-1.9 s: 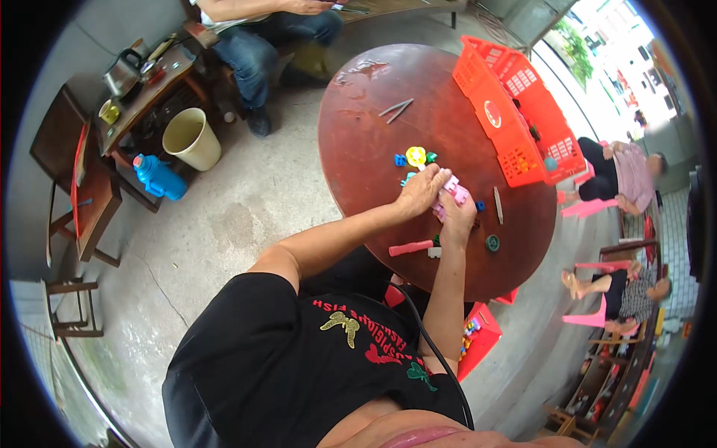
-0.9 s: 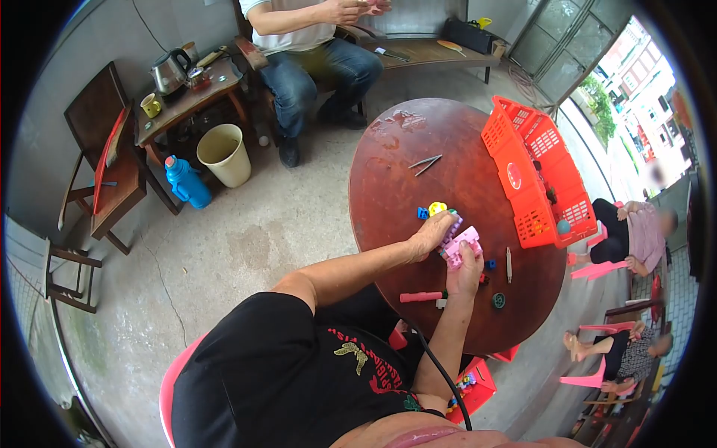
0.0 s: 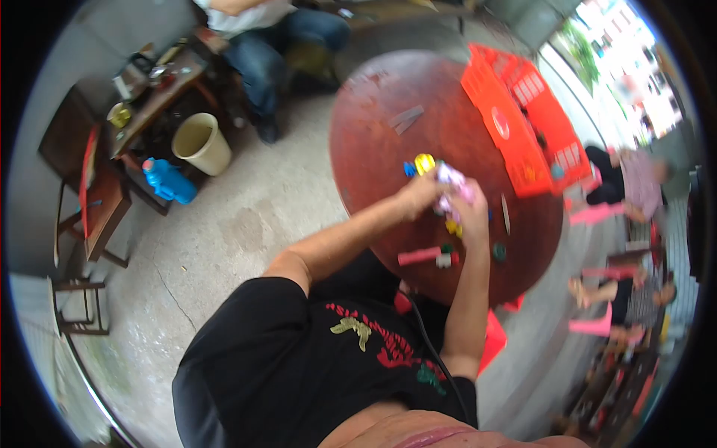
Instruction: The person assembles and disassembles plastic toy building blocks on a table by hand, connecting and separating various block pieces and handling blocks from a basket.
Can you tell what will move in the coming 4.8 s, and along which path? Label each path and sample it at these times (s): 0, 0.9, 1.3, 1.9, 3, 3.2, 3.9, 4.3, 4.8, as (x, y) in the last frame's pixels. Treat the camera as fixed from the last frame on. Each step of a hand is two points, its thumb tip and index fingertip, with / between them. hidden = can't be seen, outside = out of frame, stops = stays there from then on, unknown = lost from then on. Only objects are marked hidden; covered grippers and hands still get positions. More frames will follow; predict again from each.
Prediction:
pink building block: (459, 190) (467, 158) (450, 124) (452, 142) (448, 162) (446, 164) (454, 168) (460, 172) (459, 178)
lilac building block: (445, 185) (428, 161) (412, 146) (418, 157) (430, 162) (429, 168) (438, 171) (442, 174) (444, 182)
left hand: (456, 187)/(455, 178) (440, 155)/(445, 152) (421, 137)/(427, 136) (429, 151)/(433, 148) (439, 185)/(441, 164) (439, 173)/(443, 161) (442, 162)/(445, 163) (444, 170)/(446, 170) (447, 179)/(448, 178)
right hand: (451, 194)/(454, 186) (476, 153)/(466, 147) (456, 120)/(447, 115) (455, 140)/(451, 134) (439, 171)/(442, 162) (440, 169)/(443, 161) (439, 180)/(453, 159) (446, 182)/(454, 166) (444, 188)/(452, 172)

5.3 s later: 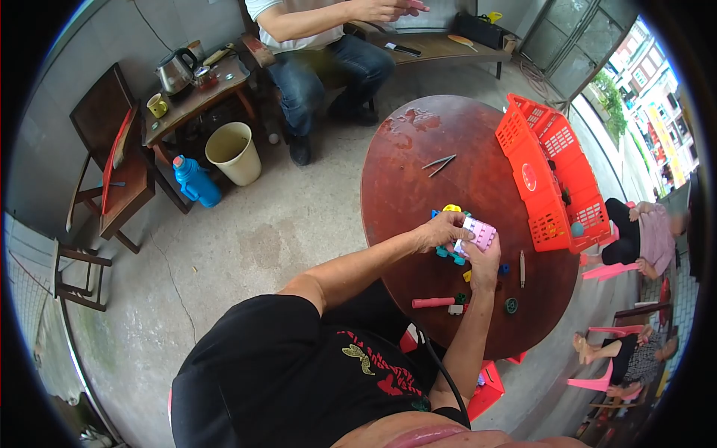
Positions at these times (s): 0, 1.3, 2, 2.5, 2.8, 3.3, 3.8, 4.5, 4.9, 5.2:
pink building block: (482, 234) (480, 237) (485, 245) (488, 250) (488, 251) (481, 238) (477, 234) (462, 204) (512, 173) (479, 198)
lilac building block: (465, 234) (465, 235) (468, 243) (472, 245) (473, 245) (463, 241) (462, 232) (441, 209) (431, 188) (434, 187)
left hand: (474, 237)/(474, 231) (477, 242)/(477, 233) (477, 244)/(474, 242) (481, 246)/(483, 241) (480, 249)/(482, 241) (480, 241)/(481, 236) (479, 238)/(481, 230) (456, 193)/(462, 196) (425, 165)/(437, 169) (432, 174)/(442, 174)
right hand: (465, 243)/(478, 227) (464, 245)/(484, 232) (469, 252)/(483, 238) (473, 256)/(486, 244) (473, 256)/(485, 246) (469, 249)/(477, 232) (471, 248)/(482, 233) (457, 214)/(464, 205) (511, 176)/(513, 168) (478, 201)/(480, 193)

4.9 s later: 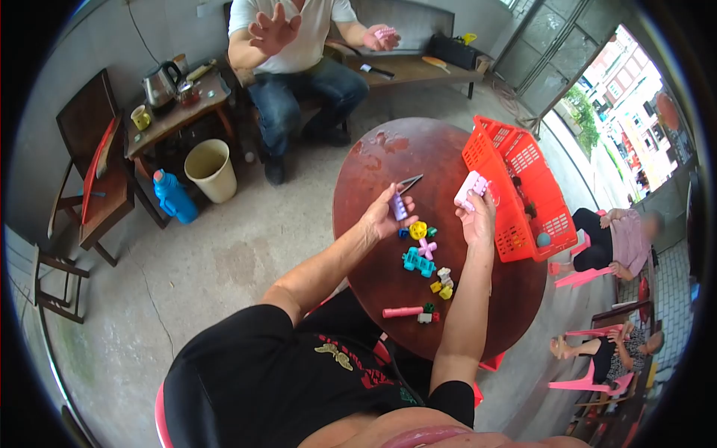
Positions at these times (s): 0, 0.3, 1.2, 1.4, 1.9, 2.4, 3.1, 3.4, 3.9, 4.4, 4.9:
pink building block: (472, 190) (442, 214) (430, 225) (429, 230) (431, 234) (430, 234) (486, 313) (490, 369) (462, 427) hidden hidden
lilac building block: (398, 206) (400, 206) (412, 219) (414, 225) (415, 224) (417, 225) (478, 305) (478, 366) (455, 424) hidden hidden
round yellow toy piece: (418, 230) (418, 230) (418, 230) (418, 230) (418, 230) (418, 230) (418, 230) (418, 230) (418, 230) (418, 230) (453, 238)
teal toy car base: (419, 262) (419, 262) (419, 262) (419, 262) (419, 262) (419, 262) (419, 262) (419, 262) (419, 262) (419, 262) (439, 270)
left hand: (392, 185)/(403, 189) (399, 193)/(407, 193) (419, 206)/(423, 206) (427, 223)/(428, 219) (428, 225)/(429, 223) (429, 227)/(431, 222) (481, 313)/(485, 310) (483, 358)/(485, 348) (423, 285)/(434, 262) (382, 283)/(403, 244) (430, 287)/(455, 253)
right hand: (470, 193)/(473, 186) (441, 217)/(443, 209) (428, 229)/(431, 220) (428, 235)/(432, 225) (432, 236)/(432, 229) (431, 237)/(432, 229) (469, 319)/(487, 309) (476, 374)/(493, 365) (452, 424)/(461, 424) (476, 402)/(494, 404) (472, 388)/(500, 380)

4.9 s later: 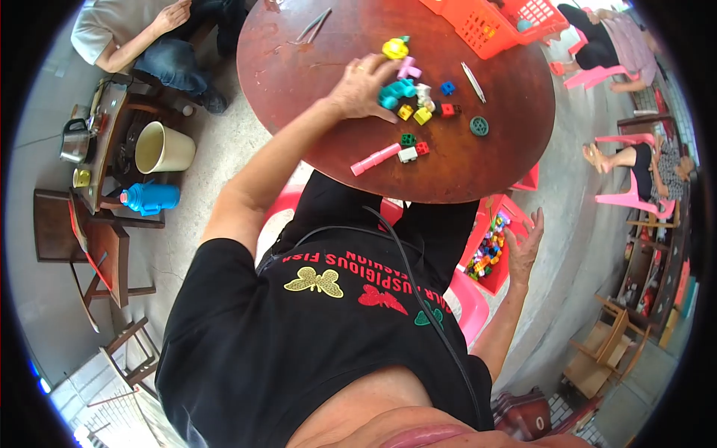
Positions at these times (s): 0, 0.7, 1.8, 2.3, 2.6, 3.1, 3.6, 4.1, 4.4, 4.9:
round yellow toy piece: (394, 48) (418, 42) outside outside (394, 4) (393, 1) (411, 74) (388, 104) (389, 107) (550, 192)
teal toy car base: (397, 92) (417, 92) stops
left hand: (393, 116)/(401, 62) (401, 77)/(393, 46) outside outside (382, 8)/outside (388, 4)/outside (404, 83)/(413, 71) (384, 98)/(383, 92) (379, 95)/(379, 92) (390, 127)/(394, 104)
right hand: (507, 229)/(539, 210) (494, 91)/(509, 65) (364, 25)/(358, 3) (379, 76)/(365, 71) (417, 24)/(406, 13) (391, 69)/(377, 62) (413, 88)/(424, 56) (386, 118)/(398, 92) (379, 119)/(393, 92) (545, 194)/(557, 191)

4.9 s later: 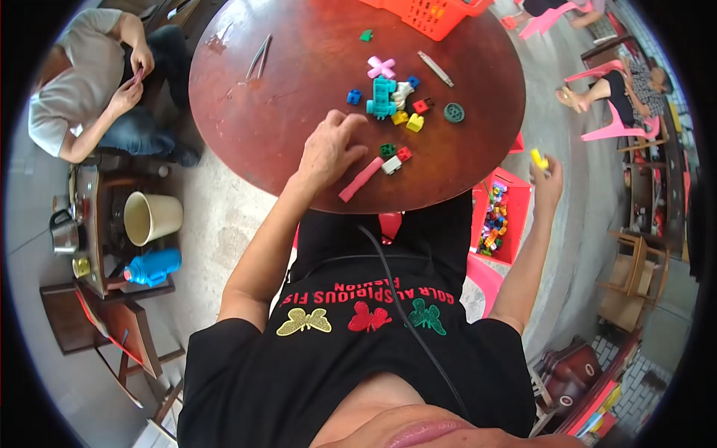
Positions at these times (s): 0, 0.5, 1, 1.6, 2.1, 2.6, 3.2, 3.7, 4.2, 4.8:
pink tube: (361, 179) (357, 147) (335, 124) (324, 118) (316, 114) (313, 105) (300, 113) (318, 111) (333, 117) (324, 111)
pink cross-shaped piece: (381, 67) (381, 67) (381, 67) (371, 67) (348, 89) (335, 105) (489, 133) hidden hidden hidden
slim silver tweezers: (436, 68) (436, 68) (436, 68) (436, 68) (436, 68) (436, 68) (436, 68) (436, 68) (436, 68) (420, 53)
left hand: (364, 149)/(361, 124) (357, 150)/(359, 138) (330, 120)/(326, 97) (317, 110)/(313, 94) (303, 103)/(311, 93) (326, 111)/(320, 99) (298, 102)/(308, 91) (331, 121)/(333, 105) (342, 123)/(347, 114) (335, 121)/(338, 105)
right hand: (535, 164)/(546, 157) (536, 203)/(549, 194) (416, 106)/(414, 88) (364, 66)/(373, 59) (350, 81)/(340, 74) (332, 100)/(328, 88) (501, 134)/(496, 124) (512, 197)/(513, 197) (492, 124)/(495, 110) (419, 58)/(422, 54)

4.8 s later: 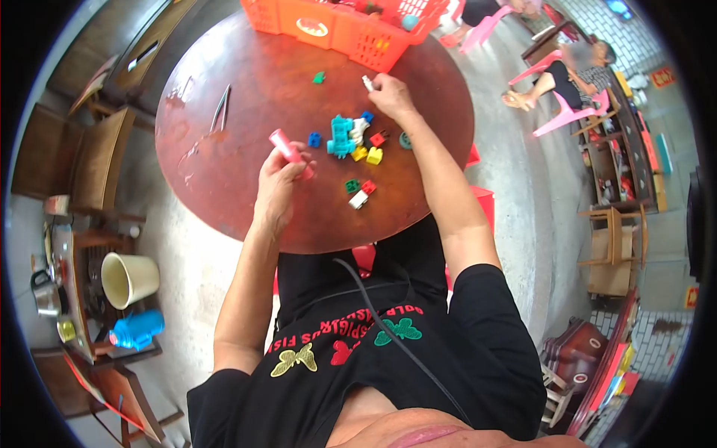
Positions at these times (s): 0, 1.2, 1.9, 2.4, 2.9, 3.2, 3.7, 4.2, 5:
pink tube: (290, 153) (286, 163) (281, 158) (287, 159) (289, 165) (287, 165) (299, 158) (307, 160) (272, 161)
slim silver tweezers: (371, 86) hidden (354, 103) (397, 117) (397, 120) (386, 132) stops
dark green toy wheel: (404, 141) (404, 141) (404, 141) (405, 142) (398, 169) (389, 211) stops
small red block: (378, 139) (378, 139) (378, 139) (378, 139) (378, 139) (378, 139) (335, 161) (321, 158) (298, 153)
small dark brown block: (384, 134) (384, 134) (384, 134) (384, 134) (384, 134) (384, 134) (345, 154) (346, 162) (328, 151)
left hand: (304, 161)/(304, 145) (304, 157)/(303, 152) (289, 154)/(290, 143) (296, 156)/(299, 146) (308, 162)/(306, 156) (307, 161)/(307, 158) (324, 162)/(322, 164) (330, 171)/(325, 174) (288, 150)/(297, 149)
right hand: (371, 91)/(373, 87) outside (362, 104)/(361, 96) (405, 129)/(404, 114) (401, 134)/(399, 126) (391, 141)/(388, 124) (333, 170)/(331, 156) (333, 177)/(331, 163) (417, 141)/(414, 126)

